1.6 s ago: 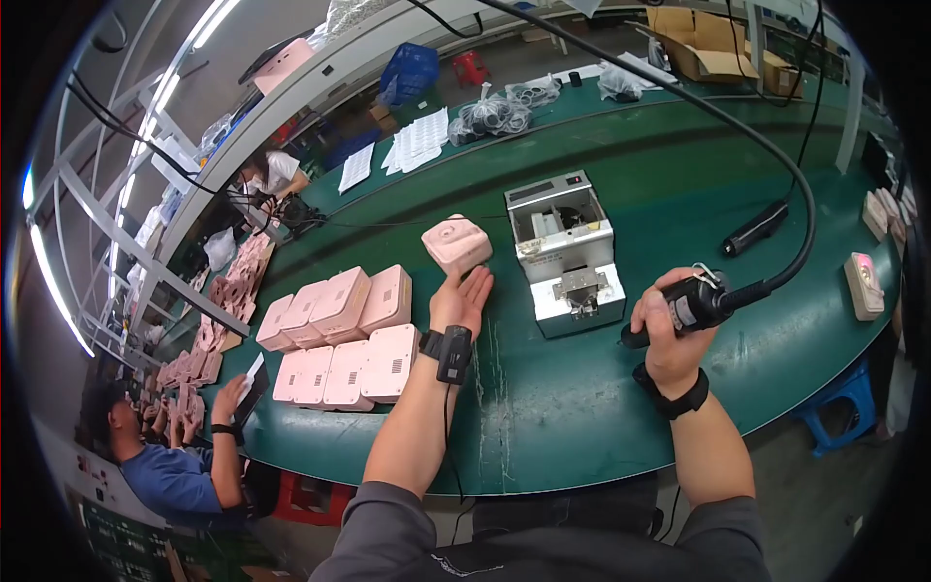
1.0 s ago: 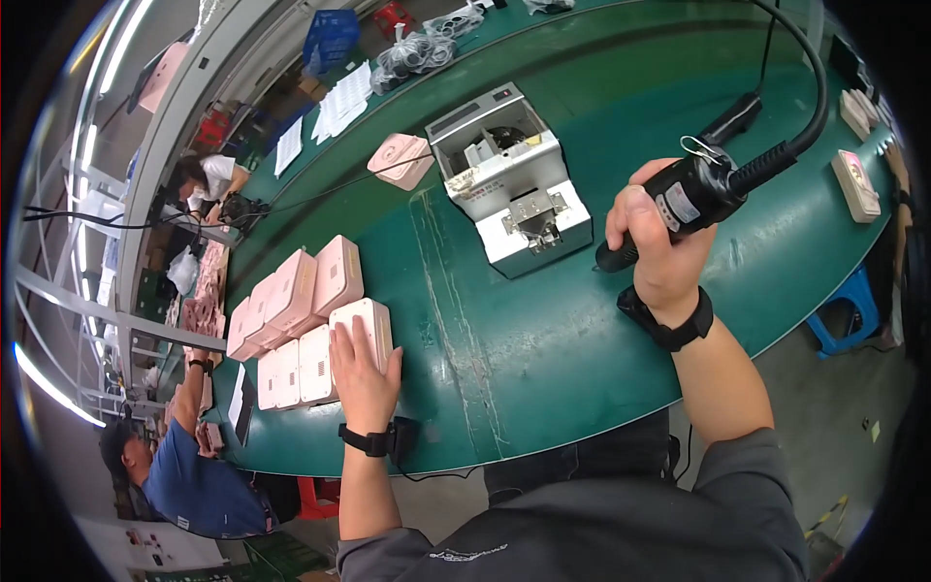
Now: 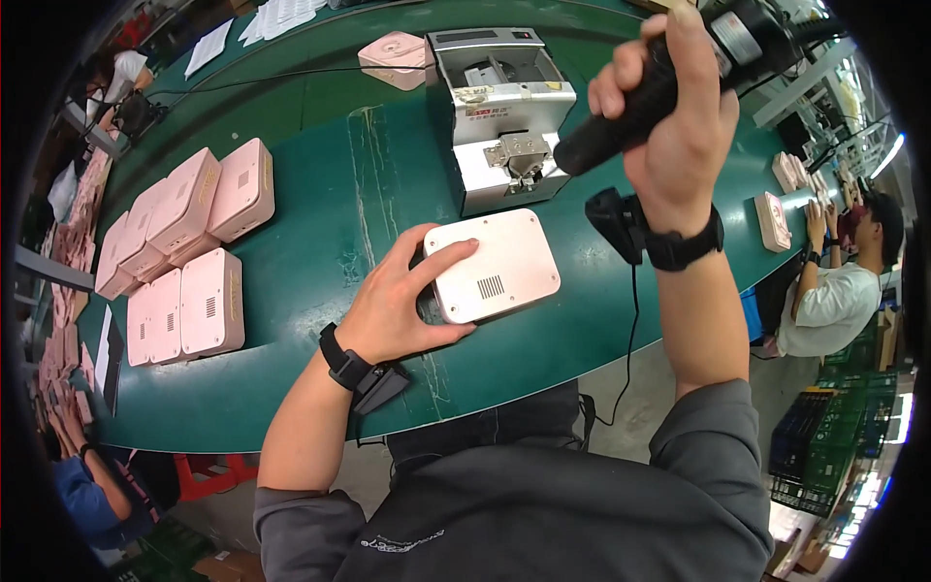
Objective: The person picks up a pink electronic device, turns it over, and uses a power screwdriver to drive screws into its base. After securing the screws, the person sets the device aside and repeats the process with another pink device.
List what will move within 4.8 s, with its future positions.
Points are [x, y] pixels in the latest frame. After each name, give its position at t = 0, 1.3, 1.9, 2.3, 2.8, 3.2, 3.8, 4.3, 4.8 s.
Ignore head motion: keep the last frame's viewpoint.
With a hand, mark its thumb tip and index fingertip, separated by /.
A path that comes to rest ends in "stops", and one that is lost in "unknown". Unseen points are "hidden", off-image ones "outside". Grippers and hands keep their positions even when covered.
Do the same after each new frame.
black power screwdriver: [676, 80] [623, 111] [627, 91] [581, 99] [563, 85] [621, 62] [519, 92] [499, 107] [635, 70]
pink electronic device: [492, 265] [492, 263] [495, 260] [496, 262] [494, 261] [495, 260] [495, 263] [494, 266] [482, 249]
left hand: [460, 326]/[478, 246] [463, 319]/[477, 241] [468, 320]/[477, 243] [471, 323]/[480, 243] [468, 321]/[477, 243] [470, 321]/[478, 243] [470, 320]/[480, 241] [471, 319]/[484, 243] [456, 310]/[462, 234]
right hand: [675, 24]/[648, 32] [598, 66]/[584, 86] [618, 22]/[589, 44] [563, 42]/[536, 66] [536, 36]/[521, 60] [611, 8]/[587, 27] [488, 40]/[455, 61] [427, 99]/[434, 114] [619, 6]/[591, 20]

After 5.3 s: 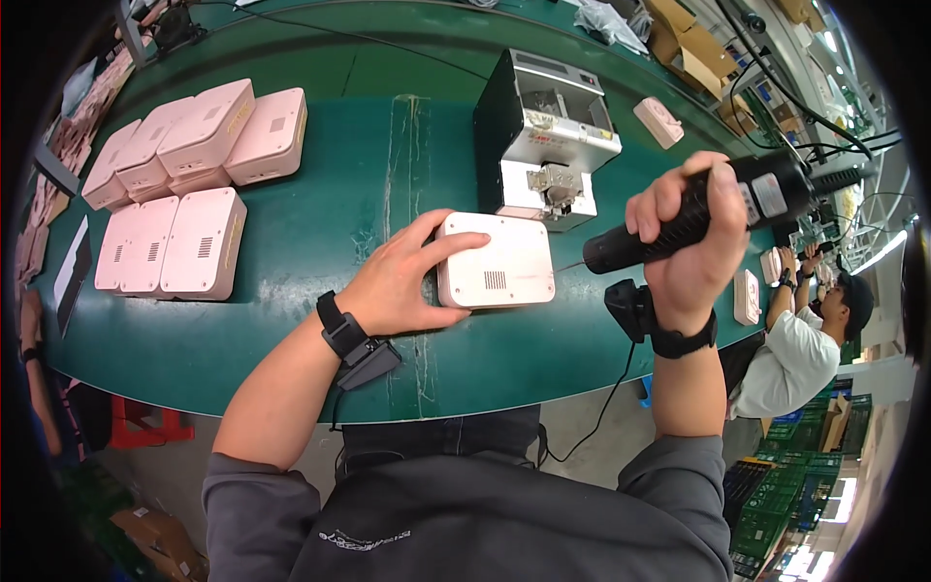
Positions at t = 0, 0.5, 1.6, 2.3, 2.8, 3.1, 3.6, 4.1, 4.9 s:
black power screwdriver: [698, 212] [684, 248] [697, 153] [678, 244] [652, 263] [693, 199] [671, 177] [610, 247] [731, 233]
pink electronic device: [496, 260] hidden hidden [488, 260] [485, 257] [485, 260] [478, 263] [469, 267] [480, 263]
right hand: [725, 171]/[684, 165] [709, 218]/[674, 208] [724, 106]/[691, 109] [733, 212]/[669, 191] [688, 256]/[637, 226] [736, 163]/[691, 148] [704, 123]/[659, 125] [669, 223]/[590, 184] [797, 209]/[751, 180]

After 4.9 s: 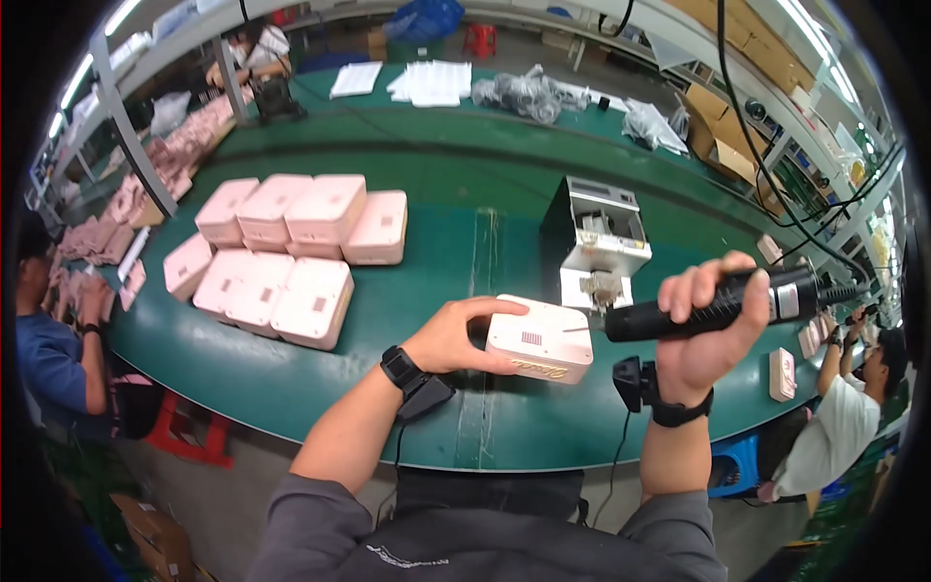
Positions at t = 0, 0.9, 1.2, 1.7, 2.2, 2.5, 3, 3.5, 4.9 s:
black power screwdriver: [713, 306] [684, 344] [677, 353] [676, 345] [679, 346] [682, 344] [679, 349] [681, 344] [698, 274]
pink electronic device: [538, 339] [453, 237] [452, 190] [456, 180] [472, 174] [516, 178] stops
pink electronic device: [313, 301] [313, 301] [313, 301] [313, 301] [313, 301] [313, 301] [313, 299] [529, 373] [561, 359]
left hand: [508, 371]/[525, 308] [443, 274]/[435, 271] [480, 248]/[464, 227] [480, 330]/[478, 297] [490, 226]/[464, 200] [491, 273]/[469, 232] [344, 333]/[328, 289] [508, 420]/[540, 380] [527, 405]/[551, 339]
right hand: [763, 276]/[726, 264] [695, 328]/[689, 317] [672, 339]/[674, 325] [679, 326]/[680, 315] [681, 328]/[682, 318] [683, 324]/[685, 311] [686, 330]/[684, 317] [689, 325]/[685, 314] [705, 240]/[688, 240]

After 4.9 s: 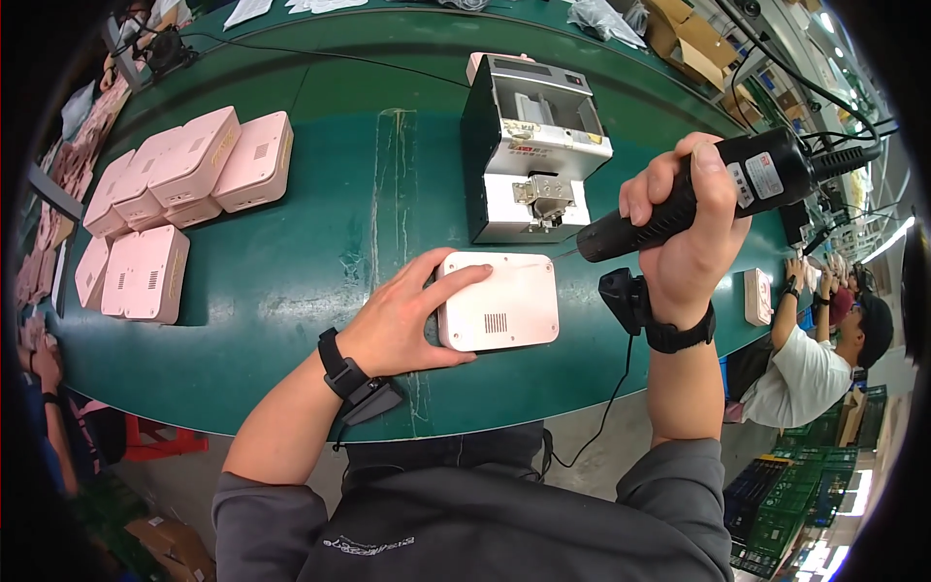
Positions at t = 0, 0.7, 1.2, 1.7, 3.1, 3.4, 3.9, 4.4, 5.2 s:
black power screwdriver: [694, 196] [675, 217] [683, 157] [659, 185] [631, 181] [577, 176] [568, 183] [676, 146] [677, 275]
pink electronic device: [498, 301] [497, 303] [498, 304] [493, 303] [491, 302] [488, 304] [486, 305] [478, 287] [483, 287]
left hand: [464, 356]/[484, 273] [465, 359]/[484, 276] [465, 359]/[486, 274] [466, 358]/[486, 275] [464, 355]/[493, 283] [464, 356]/[494, 284] [461, 355]/[494, 287] [451, 338]/[476, 266] [452, 339]/[478, 265]
right hand: [707, 148]/[678, 145] [678, 181]/[657, 179] [687, 107]/[663, 106] [666, 142]/[631, 134] [633, 127]/[591, 119] [542, 148]/[525, 134] [504, 167]/[507, 151] [696, 94]/[663, 96] [686, 248]/[662, 230]

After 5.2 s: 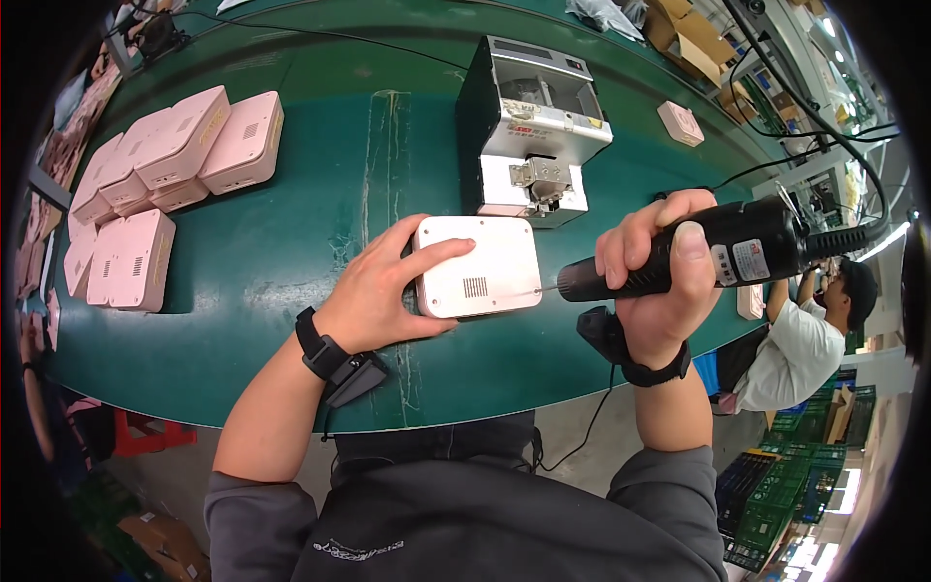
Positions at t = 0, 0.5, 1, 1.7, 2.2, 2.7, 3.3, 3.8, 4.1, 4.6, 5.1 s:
black power screwdriver: [681, 253] [676, 232] [675, 151] [641, 278] [691, 204] [667, 147] [551, 285] [526, 288] [540, 319] [691, 280] [697, 268]
pink electronic device: [477, 266] [474, 260] [452, 261] [444, 266] [446, 264] [443, 265] [434, 269] [436, 268] [435, 270] [457, 271] [521, 268]
right hand: [691, 226]/[664, 208] [681, 199]/[655, 184] [690, 102]/[655, 102] [651, 270]/[626, 220] [733, 164]/[684, 144] [690, 92]/[653, 93] [565, 299]/[532, 207] [508, 297]/[517, 219] [486, 346]/[508, 241] [772, 258]/[693, 198] [715, 243]/[681, 220]

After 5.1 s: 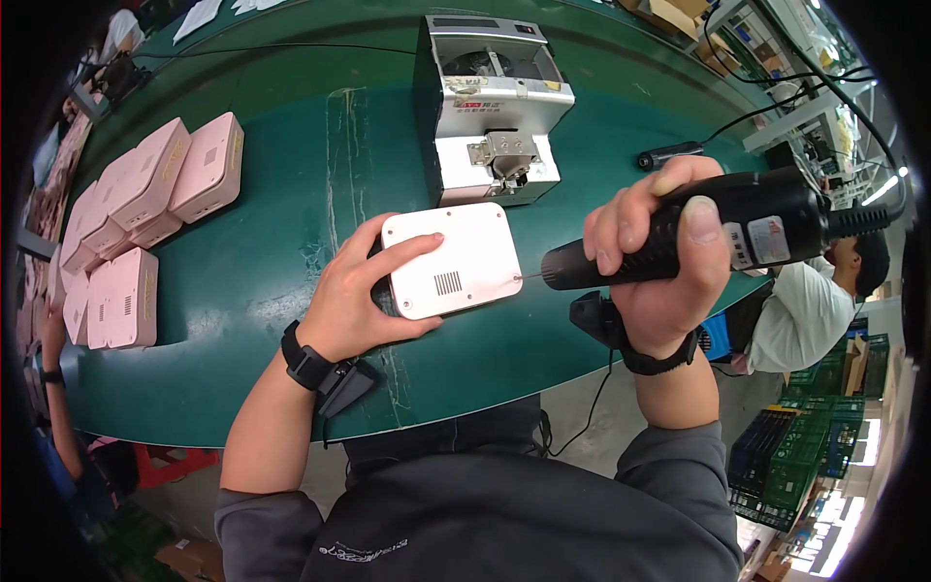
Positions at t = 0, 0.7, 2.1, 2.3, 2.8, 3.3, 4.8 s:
black power screwdriver: [684, 233] [701, 241] [806, 266] [815, 251] [787, 235] [765, 228] [650, 74]
pink electronic device: [451, 260] [441, 269] [298, 240] [334, 138] [381, 1] stops
pink electronic device: [131, 298] [131, 298] [131, 298] [131, 298] [131, 298] [178, 309] [445, 258]
left hand: [427, 319]/[441, 240] [428, 317]/[438, 237] [294, 267]/[327, 281] [307, 199]/[332, 216] [320, 231]/[308, 196] [208, 343]/[174, 297] [415, 326]/[425, 234]
right hand: [702, 202]/[659, 179] [719, 210]/[661, 171] [887, 298]/[856, 219] [886, 284]/[846, 193] [877, 255]/[843, 187] [887, 212]/[830, 130] [637, 19]/[604, 36]

